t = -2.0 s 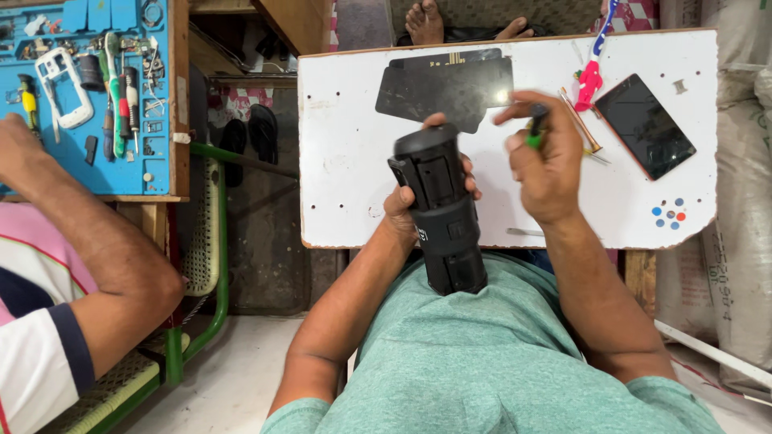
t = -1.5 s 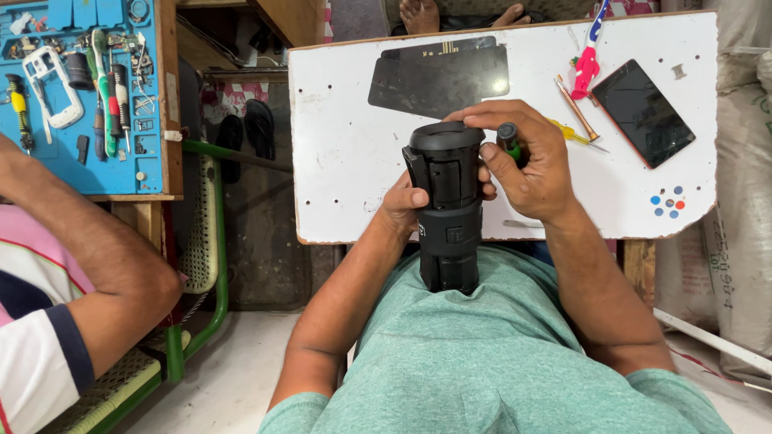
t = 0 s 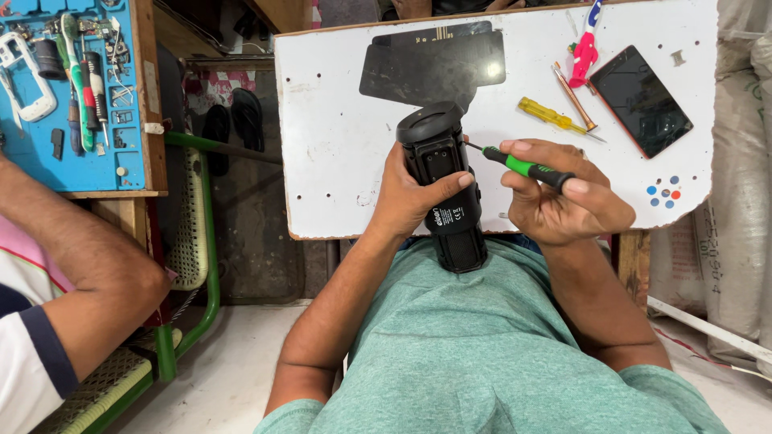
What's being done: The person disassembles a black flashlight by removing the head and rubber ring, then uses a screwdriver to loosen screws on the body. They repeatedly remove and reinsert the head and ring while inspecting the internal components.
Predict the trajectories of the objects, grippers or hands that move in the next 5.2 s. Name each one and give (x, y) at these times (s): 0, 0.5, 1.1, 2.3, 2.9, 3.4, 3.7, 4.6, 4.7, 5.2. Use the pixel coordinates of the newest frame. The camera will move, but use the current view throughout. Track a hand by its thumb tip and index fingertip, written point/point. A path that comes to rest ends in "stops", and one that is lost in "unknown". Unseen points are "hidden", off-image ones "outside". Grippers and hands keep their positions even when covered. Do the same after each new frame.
black cylindrical flashlight: (444, 188) (448, 188) (446, 186) (425, 204) (433, 198) (434, 200) (432, 200) stops
green and black screwdriver: (519, 164) (492, 177) (486, 152) (497, 128) (490, 143) (487, 146) (482, 149) (456, 177) (456, 171) (473, 171)
left hand: (470, 180)/(445, 133) (474, 176)/(450, 135) (468, 172)/(442, 136) (390, 184)/(458, 138) (401, 182)/(457, 138) (399, 175)/(458, 139) (391, 175)/(456, 134) (412, 208)/(446, 160) (414, 204)/(448, 160) (405, 197)/(451, 144)
right hand: (512, 178)/(573, 179) (469, 179)/(506, 193) (458, 168)/(494, 162) (479, 132)/(488, 85) (456, 149)/(446, 109) (456, 149)/(441, 109) (451, 151)/(441, 111) (412, 206)/(431, 139) (415, 199)/(433, 135) (418, 207)/(436, 123)

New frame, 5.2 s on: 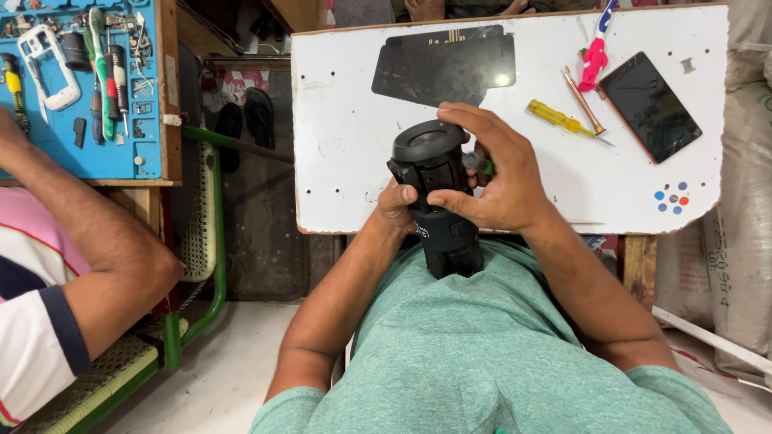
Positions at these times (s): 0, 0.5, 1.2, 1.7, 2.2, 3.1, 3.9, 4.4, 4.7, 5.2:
black cylindrical flashlight: (439, 200) (445, 204) (435, 191) (434, 190) (441, 195) (440, 195) (400, 180) (394, 124) (372, 146) (415, 196)
green and black screwdriver: (481, 165) (485, 176) (561, 131) (533, 158) (507, 176) (573, 208) (568, 173) (567, 212) (561, 201) (527, 167)
left hand: (414, 190)/(460, 141) (422, 204)/(460, 150) (392, 161)/(442, 106) (396, 164)/(442, 110) (419, 183)/(455, 133) (421, 187)/(446, 107) (434, 191)/(392, 100) (394, 151)/(432, 69) (399, 147)/(375, 96) (398, 184)/(414, 145)
right hand: (427, 200)/(447, 117) (439, 212)/(435, 137) (551, 129)/(532, 107) (541, 167)/(514, 148) (473, 175)/(489, 160) (542, 190)/(578, 178) (562, 177)/(553, 159) (556, 217)/(549, 204) (550, 200)/(539, 181) (528, 167)/(515, 156)

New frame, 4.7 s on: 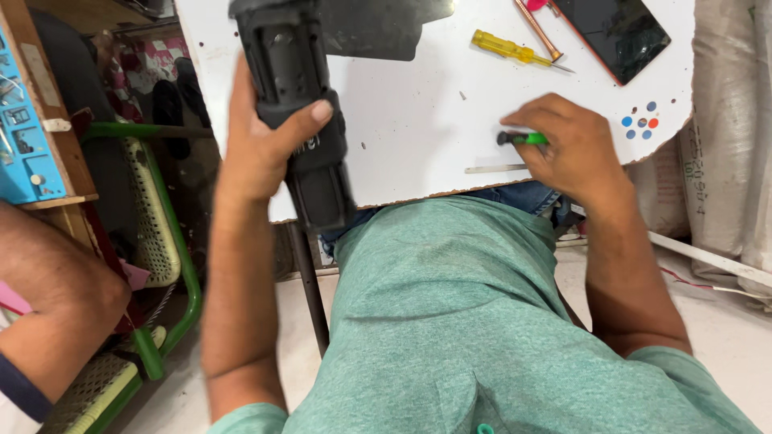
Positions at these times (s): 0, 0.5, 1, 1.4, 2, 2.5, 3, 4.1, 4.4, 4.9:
black cylindrical flashlight: (299, 115) (364, 164) (344, 151) (304, 136) (291, 137) (295, 136) (298, 132) (284, 170) (274, 179) (290, 181)
green and black screwdriver: (531, 139) (490, 105) (485, 110) (481, 112) (486, 103) (488, 103) (502, 108) (481, 130) (478, 127) (473, 125)
left hand: (328, 111)/(291, 49) (338, 156)/(354, 102) (327, 162)/(334, 107) (307, 161)/(290, 104) (289, 158)/(267, 109) (301, 154)/(268, 115) (304, 141)/(280, 121) (230, 176)/(291, 111) (221, 177)/(288, 138) (233, 164)/(318, 117)
right hand: (520, 140)/(505, 120) (492, 105)/(475, 94) (479, 119)/(461, 99) (482, 111)/(462, 101) (481, 106)/(465, 94) (482, 103)/(473, 86) (486, 101)/(476, 86) (462, 130)/(453, 120) (470, 130)/(458, 114) (464, 127)/(455, 116)

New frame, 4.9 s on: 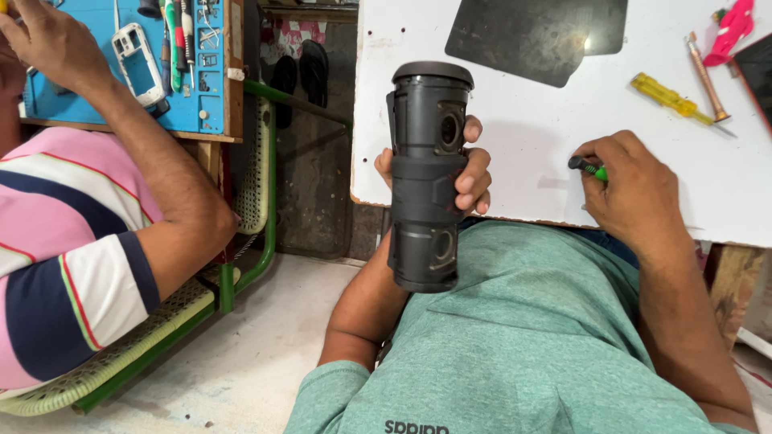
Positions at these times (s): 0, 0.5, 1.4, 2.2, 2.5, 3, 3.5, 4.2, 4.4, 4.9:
black cylindrical flashlight: (427, 178) (502, 168) (509, 168) (515, 166) stops
green and black screwdriver: (596, 171) (601, 164) (637, 159) (606, 156) (601, 155) (602, 162) (603, 150) (606, 148) (599, 140) (669, 151)
left hand: (385, 152)/(471, 130) (503, 176)/(522, 127) (528, 194)/(504, 130) (538, 192)/(506, 134) (540, 195)/(509, 135) (547, 204)/(512, 134) (543, 203)/(516, 131) (541, 205)/(513, 126) (537, 190)/(514, 125) (537, 191)/(513, 129)
right hand: (585, 170)/(579, 157) (591, 167)/(587, 149) (595, 142)/(594, 140) (561, 147)/(559, 140) (557, 149)/(556, 142) (555, 154)/(557, 144) (552, 154)/(555, 146) (553, 158)/(560, 149) (563, 142)/(559, 133) (635, 159)/(748, 124)

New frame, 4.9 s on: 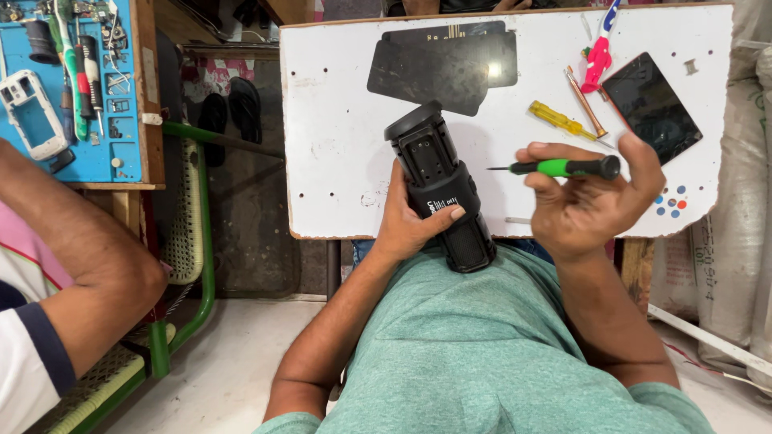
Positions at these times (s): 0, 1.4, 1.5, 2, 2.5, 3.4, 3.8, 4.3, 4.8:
green and black screwdriver: (554, 168) (469, 164) (482, 156) (488, 147) (487, 144) (477, 150) (486, 139) (487, 145) (490, 139)
left hand: (460, 210)/(433, 155) (461, 201)/(431, 152) (462, 199)/(431, 152) (459, 198)/(429, 154) (459, 197)/(427, 154) (468, 193)/(403, 129) stops
right hand: (530, 177)/(605, 142) (464, 173)/(482, 167) (454, 169)/(497, 146) (458, 163)/(504, 134) (461, 161)/(505, 133) (469, 159)/(497, 146) (460, 165)/(508, 138) (459, 159)/(509, 140) (466, 148)/(511, 133)

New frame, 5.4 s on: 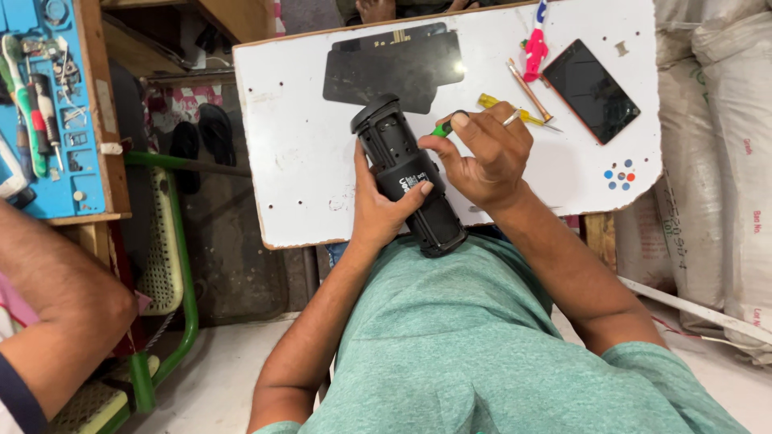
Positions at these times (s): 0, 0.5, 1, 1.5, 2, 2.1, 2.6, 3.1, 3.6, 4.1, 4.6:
black cylindrical flashlight: (408, 177) (406, 178) (407, 179) (373, 185) (326, 221) (325, 217) (262, 181) (313, 191) (321, 204) (331, 214) (327, 214)
green and black screwdriver: (442, 129) (431, 140) (440, 140) (538, 119) (524, 199) (503, 185) (452, 141) (468, 140) stops
metal tweezers: (475, 209) (475, 209) (475, 209) (475, 209) (489, 198) (479, 185) (430, 136) (467, 125) stops
left hand: (427, 186)/(366, 130) (426, 187)/(370, 130) (427, 191)/(364, 134) (353, 187)/(373, 147) (277, 196)/(353, 138) (281, 188)/(362, 139) (239, 174)/(255, 146) (315, 187)/(287, 144) (304, 196)/(327, 159) (288, 211)/(345, 150) (274, 184)/(364, 149)
right hand: (418, 142)/(455, 118) (417, 149)/(442, 133) (416, 154)/(453, 131) (515, 127)/(520, 91) (510, 201)/(508, 191) (497, 189)/(500, 182) (447, 151)/(445, 133) (368, 139)/(361, 128) (358, 130)/(360, 131) (368, 137)/(371, 133) (380, 150)/(376, 145)

